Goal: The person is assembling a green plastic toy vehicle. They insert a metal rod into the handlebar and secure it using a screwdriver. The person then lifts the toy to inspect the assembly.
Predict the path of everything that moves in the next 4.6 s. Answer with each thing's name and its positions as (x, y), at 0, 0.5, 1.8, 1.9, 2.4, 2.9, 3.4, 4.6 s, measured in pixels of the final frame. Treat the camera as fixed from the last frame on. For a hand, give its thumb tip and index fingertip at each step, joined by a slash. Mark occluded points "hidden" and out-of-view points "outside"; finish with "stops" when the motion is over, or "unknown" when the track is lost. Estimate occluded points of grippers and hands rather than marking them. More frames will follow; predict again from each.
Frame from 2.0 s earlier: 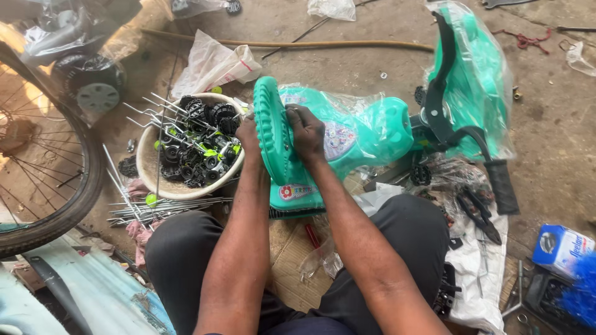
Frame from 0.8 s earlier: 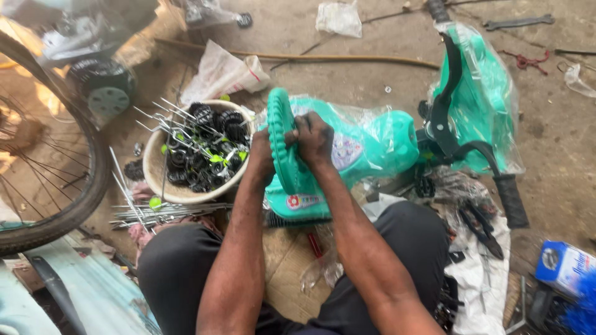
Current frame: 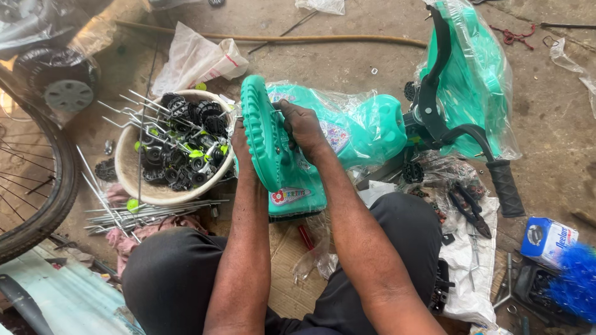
green plastic toy tricycle: (380, 128) (379, 128) (372, 121) (372, 121) (361, 136) (372, 136) (377, 138) (379, 147)
left hand: (252, 120)/(254, 114) (253, 116)/(255, 111) (289, 147)/(288, 139) (288, 146)/(287, 140) (286, 145)/(287, 137) (270, 144)/(270, 136) (261, 132)/(264, 124) (254, 131)/(261, 128)
right hand: (282, 103)/(271, 110) (284, 99)/(275, 112) (251, 134)/(248, 131) (251, 133)/(248, 130) (248, 128)/(249, 129) (198, 102)/(206, 99) (287, 142)/(287, 124) (273, 135)/(276, 120)

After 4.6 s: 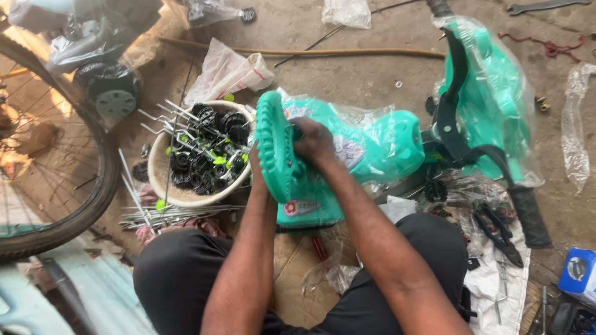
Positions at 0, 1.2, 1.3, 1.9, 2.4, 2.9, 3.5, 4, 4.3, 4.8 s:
small metal wrench: hidden hidden hidden hidden hidden hidden (251, 108) (206, 40) (315, 33) hidden
left hand: (265, 132)/(273, 129) (269, 128)/(262, 126) (255, 128)/(242, 125) (271, 133)/(272, 127) (271, 142)/(269, 132) (267, 134)/(269, 121) (257, 128)/(254, 132) (190, 45)/(195, 48) (308, 54)/(307, 54) (214, 83)/(215, 82)
right hand: (283, 134)/(286, 120) (281, 131)/(285, 121) (283, 131)/(286, 120) (282, 134)/(286, 122) (282, 133)/(286, 122) (282, 134)/(287, 124) (283, 135)/(288, 125) (292, 135)/(290, 112) (329, 82)/(318, 69) (342, 81)/(333, 89)

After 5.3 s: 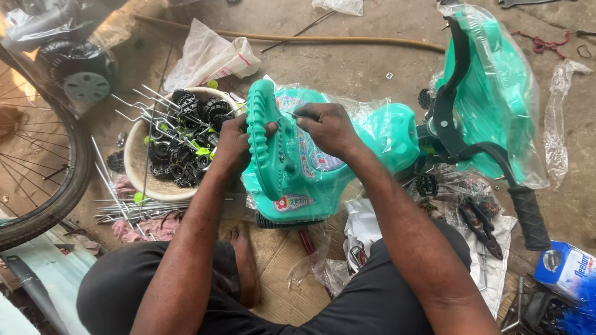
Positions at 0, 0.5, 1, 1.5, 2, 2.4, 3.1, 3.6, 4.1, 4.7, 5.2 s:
green plastic toy tricycle: (387, 139) (389, 140) (390, 139) (390, 140) (388, 142) (382, 149) (375, 144) (379, 148) (380, 156) (385, 156) (395, 160)
metal hex key: (292, 114) (289, 122) (289, 122) (287, 122) (289, 124) (290, 125) (286, 125) (282, 123) (281, 130) (284, 138) (311, 127)
left hand: (273, 129)/(272, 127) (275, 132)/(272, 131) (276, 132)/(272, 131) (275, 133)/(272, 136) (280, 134)/(278, 134) (280, 138)/(279, 134) (278, 141)/(278, 135) (279, 141)/(274, 141) (279, 143)/(274, 144) (282, 149)/(274, 145) (301, 149)/(298, 129)
right hand: (300, 123)/(297, 117) (298, 127)/(294, 124) (300, 127)/(296, 125) (296, 123)/(295, 125) (289, 126)/(287, 124) (304, 124)/(305, 121) (294, 122)/(296, 125) (286, 128)/(289, 128) (288, 127)/(289, 126) (290, 133)/(292, 132) (318, 135)/(319, 135)

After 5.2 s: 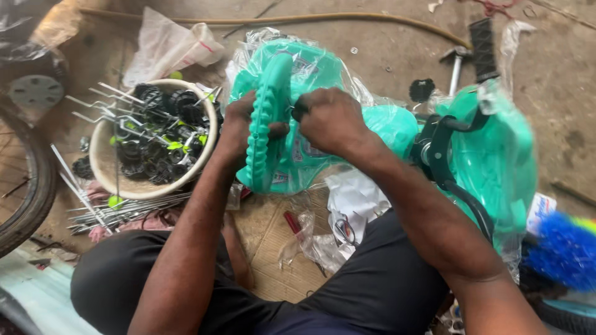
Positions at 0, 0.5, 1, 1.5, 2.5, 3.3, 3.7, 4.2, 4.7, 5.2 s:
green plastic toy tricycle: (384, 133) (391, 136) (397, 136) (402, 131) (397, 137) stops
metal hex key: (292, 108) (290, 94) (296, 105) (305, 97) (300, 104) (306, 108) (306, 111) (307, 112) (304, 111) (300, 112)
left hand: (284, 132)/(279, 112) (290, 123)/(280, 96) (286, 122)/(278, 108) (288, 125)/(283, 109) (293, 126)/(284, 114) (297, 130)/(285, 119) (298, 130)/(288, 118) (298, 131)/(287, 121) (297, 131)/(289, 117) (297, 133)/(291, 115)
right hand: (300, 116)/(300, 115) (296, 100)/(299, 100) (302, 107)/(303, 102) (304, 106)/(303, 105) (314, 120)/(311, 126) (312, 119)/(309, 117) (317, 117)/(323, 119) (320, 118)/(318, 118) (312, 117)/(311, 113) (310, 115)/(313, 118)

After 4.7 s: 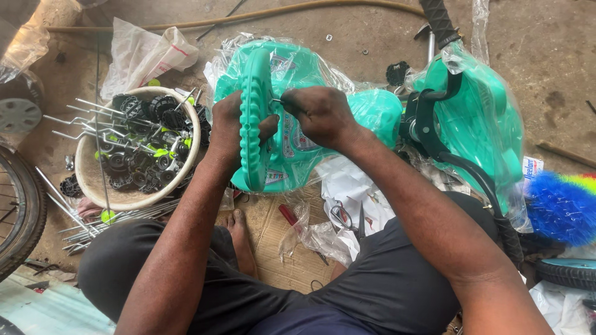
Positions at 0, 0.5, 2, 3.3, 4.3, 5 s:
metal hex key: (278, 101) (276, 103) (289, 103) (319, 112) (289, 107) (288, 99)
right hand: (287, 106)/(285, 103) (285, 105)/(289, 108) (300, 114)/(306, 111) (337, 103)/(333, 86) (306, 112)/(296, 94) (293, 105)/(291, 92)

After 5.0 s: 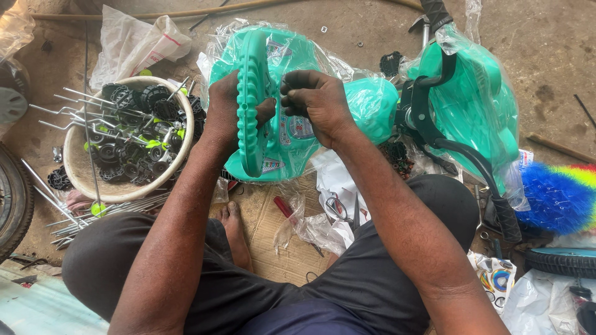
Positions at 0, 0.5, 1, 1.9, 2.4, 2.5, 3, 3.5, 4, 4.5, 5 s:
metal hex key: (282, 86) (281, 82) (278, 84) (277, 90) (277, 86) (277, 84) (282, 90) (279, 86) (281, 84) (278, 88) (316, 103)
right hand: (288, 91)/(286, 79) (291, 81)/(284, 77) (289, 84)/(283, 80) (286, 85)/(280, 81) (285, 83)/(285, 84) (286, 82)/(286, 88) (292, 73)/(284, 80) (285, 88)/(283, 73) (287, 68)/(278, 77) (283, 82)/(281, 78) (319, 103)/(316, 102)

